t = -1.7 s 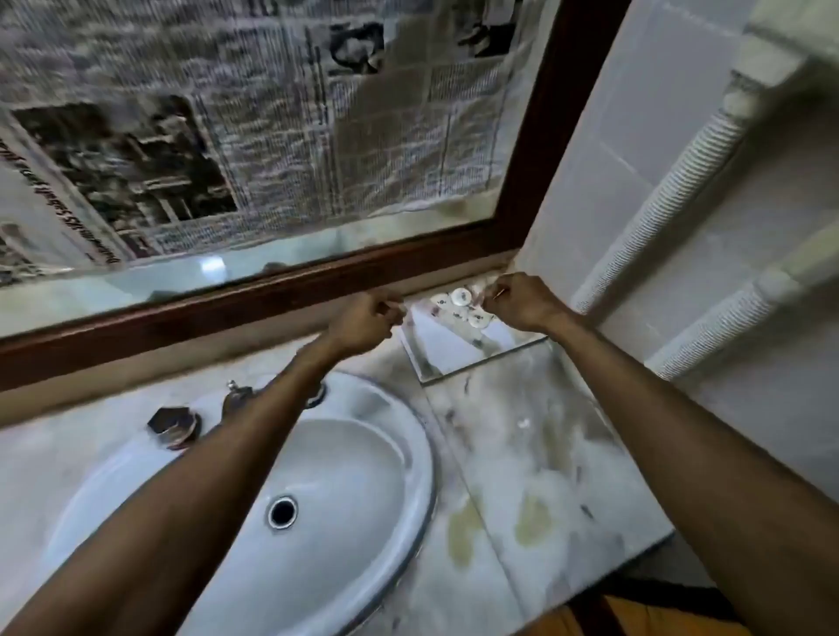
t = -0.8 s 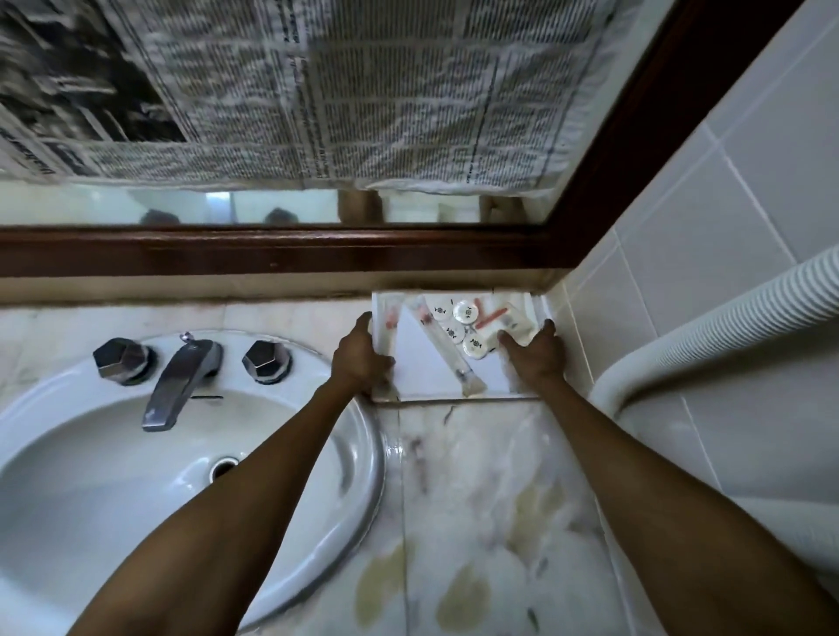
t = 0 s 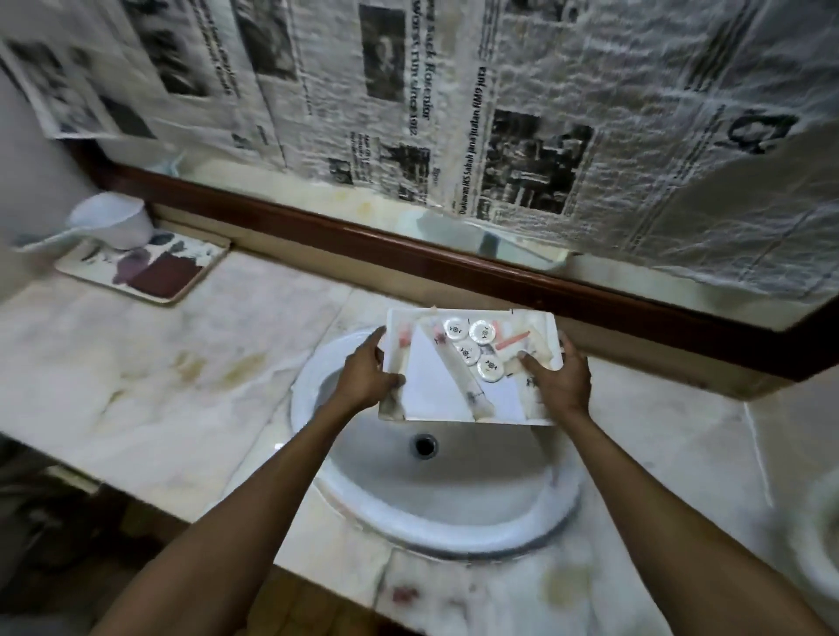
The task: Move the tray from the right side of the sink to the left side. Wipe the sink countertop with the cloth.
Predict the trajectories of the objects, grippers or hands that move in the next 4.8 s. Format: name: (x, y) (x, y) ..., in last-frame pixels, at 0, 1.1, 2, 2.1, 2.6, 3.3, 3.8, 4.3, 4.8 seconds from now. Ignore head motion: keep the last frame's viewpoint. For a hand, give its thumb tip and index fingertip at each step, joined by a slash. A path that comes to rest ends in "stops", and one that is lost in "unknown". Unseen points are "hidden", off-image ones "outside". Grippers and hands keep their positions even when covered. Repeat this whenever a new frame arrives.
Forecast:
white tray of toiletries: (469, 366) (34, 386) (12, 365) (9, 362) (11, 355) (15, 342) (14, 333) stops
left hand: (404, 379)/(385, 327) outside outside outside outside outside (84, 264)/(91, 261) (144, 266)/(144, 260) (143, 250)/(153, 247)
right hand: (520, 355)/(554, 337) (55, 340)/(96, 312) outside/(58, 296) outside/(45, 295) (33, 346)/(45, 288) (50, 323)/(56, 288) (175, 283)/(183, 272) (208, 288)/(232, 276) (210, 289)/(233, 279)

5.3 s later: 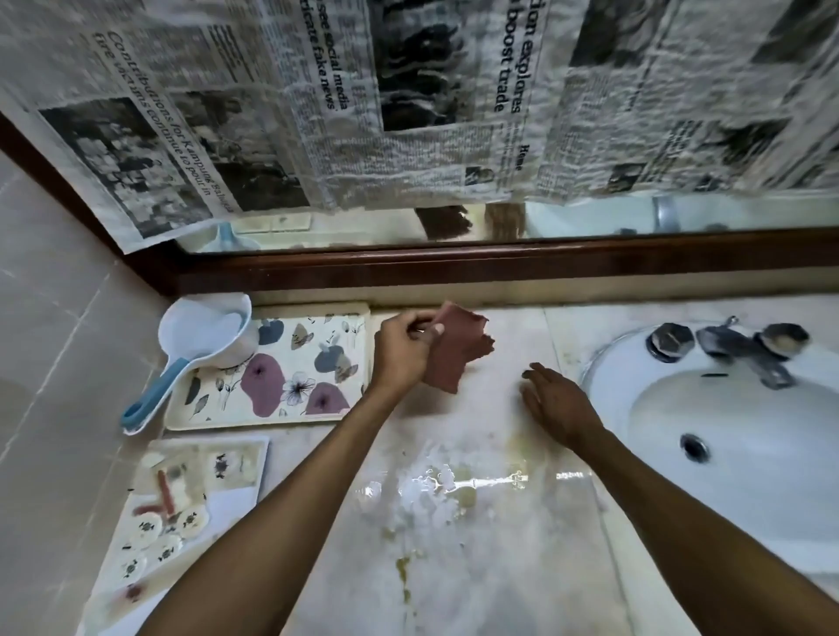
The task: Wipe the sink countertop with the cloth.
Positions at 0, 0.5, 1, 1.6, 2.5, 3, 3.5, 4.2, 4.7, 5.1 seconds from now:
maroon cloth: (454, 345) (452, 387) (428, 347) (479, 335) (528, 459) (528, 433) (450, 412) (438, 456) (361, 457) (422, 586)
left hand: (437, 329)/(439, 317) (474, 379)/(463, 355) (451, 338)/(435, 316) (505, 337)/(506, 315) (560, 471)/(569, 446) (566, 454)/(557, 417) (480, 413)/(479, 391) (476, 463)/(463, 431) (388, 453)/(388, 426) (464, 616)/(464, 569)
right hand: (527, 390)/(528, 378) (566, 380)/(572, 376) (597, 359)/(598, 344) (618, 356)/(616, 337) (596, 373)/(594, 366) (596, 393)/(597, 374) (581, 396)/(574, 382) (514, 415)/(516, 389) (500, 422)/(497, 395) (459, 453)/(463, 420)

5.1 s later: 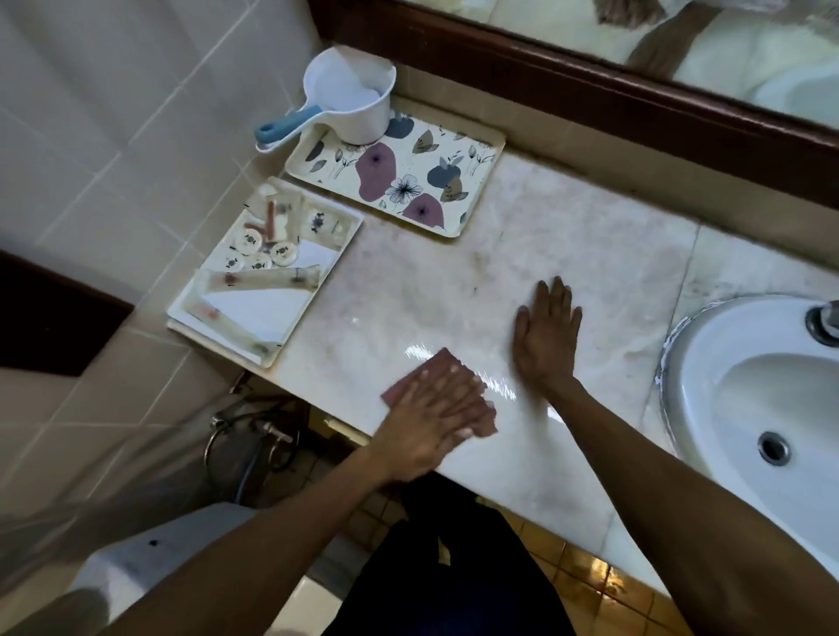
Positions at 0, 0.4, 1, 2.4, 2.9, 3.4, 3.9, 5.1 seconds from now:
maroon cloth: (440, 393) (434, 379) (325, 370) (426, 401) (610, 517) (678, 526) (616, 492) outside
left hand: (467, 427)/(484, 398) (462, 409)/(476, 377) (355, 383)/(358, 350) (458, 414)/(456, 375) (643, 556)/(661, 517) (719, 556)/(723, 508) (657, 507)/(648, 462) outside
right hand: (528, 310)/(546, 287) (523, 330)/(542, 306) (455, 319)/(472, 294) (658, 421)/(652, 400) (741, 478)/(729, 480) (822, 548)/(801, 551) outside/(807, 549) outside

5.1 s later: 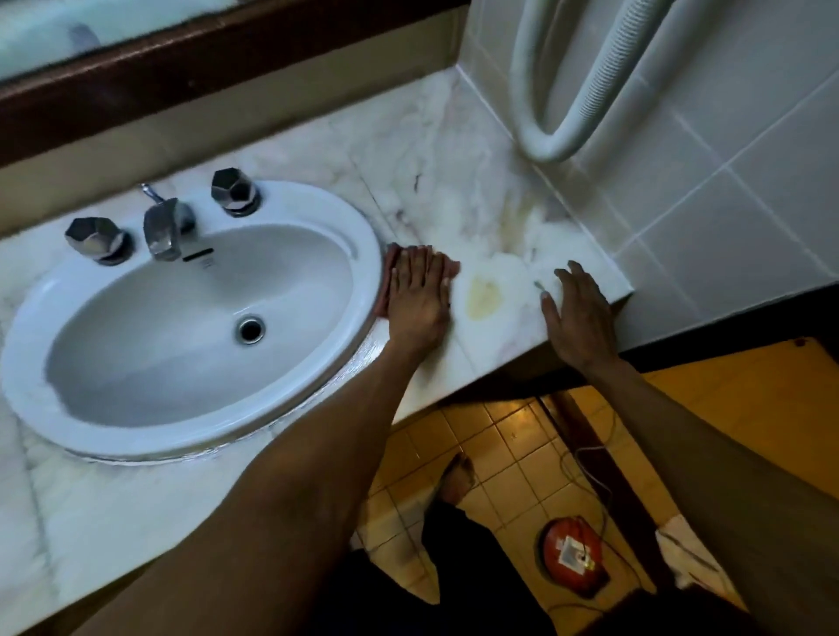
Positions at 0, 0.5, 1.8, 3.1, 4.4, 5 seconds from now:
maroon cloth: (414, 281) (416, 300) (435, 228) (483, 285) (354, 127) (396, 112)
left hand: (440, 283)/(434, 263) (446, 301)/(436, 272) (464, 219)/(455, 202) (503, 312)/(514, 284) (381, 117)/(371, 100) (420, 119)/(422, 102)
right hand: (547, 296)/(559, 276) (563, 289)/(579, 263) (590, 305)/(600, 278) (606, 311)/(606, 290) (453, 148)/(464, 130) (455, 148)/(467, 130)

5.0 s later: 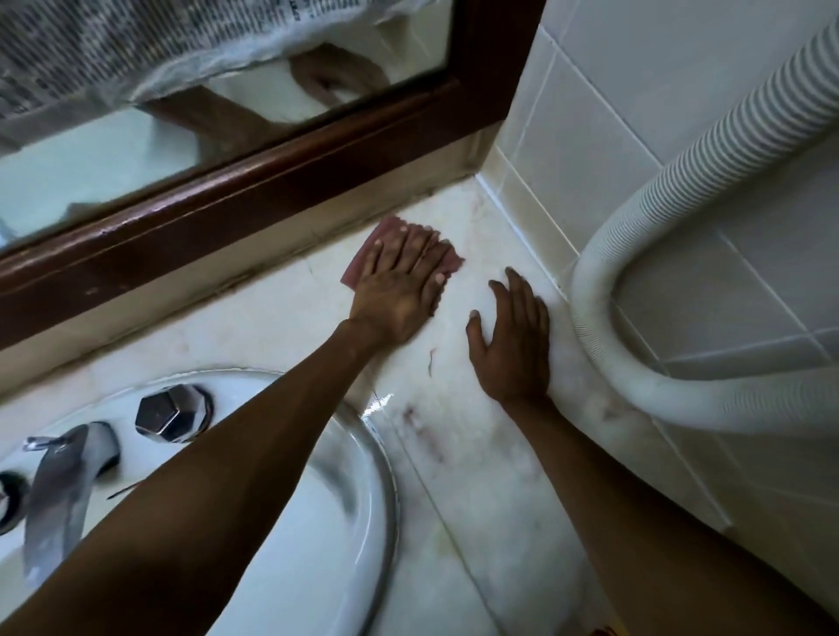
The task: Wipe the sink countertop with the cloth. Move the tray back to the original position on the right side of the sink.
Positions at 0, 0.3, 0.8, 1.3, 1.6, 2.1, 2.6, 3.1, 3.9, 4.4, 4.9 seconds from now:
maroon cloth: (400, 260) (458, 219) (384, 281) (440, 435) (419, 555) outside outside outside outside outside outside
left hand: (434, 275)/(435, 241) (495, 234)/(496, 204) (423, 303)/(422, 265) (493, 502)/(485, 451) outside/(470, 591) outside outside outside outside outside outside
right hand: (482, 314)/(497, 284) (488, 310)/(509, 285) (490, 313)/(507, 289) (529, 431)/(538, 395) (520, 512)/(525, 466) outside outside outside outside outside outside

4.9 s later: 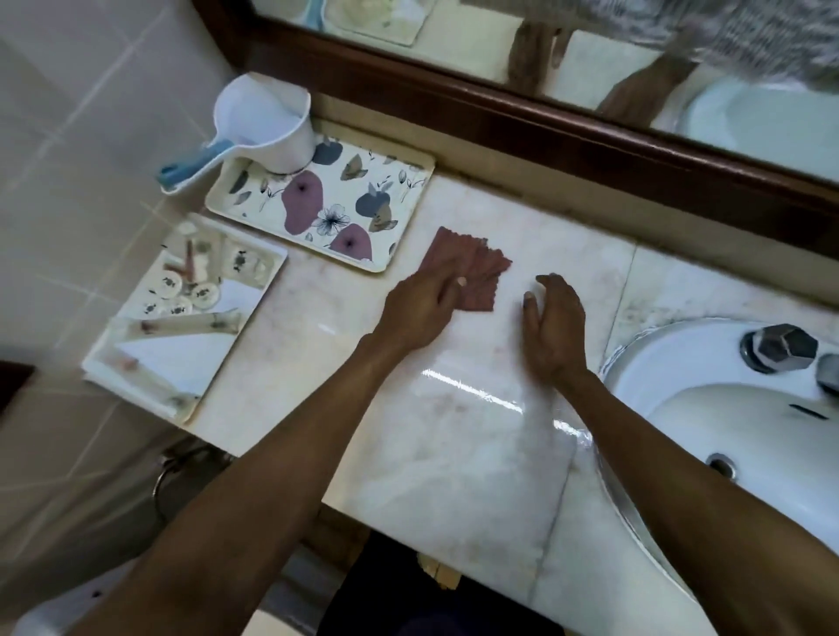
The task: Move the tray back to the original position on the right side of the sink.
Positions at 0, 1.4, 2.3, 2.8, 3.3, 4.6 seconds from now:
white tray of toiletries: (186, 315) (204, 353) (632, 455) outside outside outside
left hand: (458, 277)/(466, 263) (136, 415)/(112, 389) (510, 435)/(513, 361) outside outside outside
right hand: (532, 294)/(539, 280) (258, 330)/(297, 296) (730, 529)/(790, 491) outside outside outside

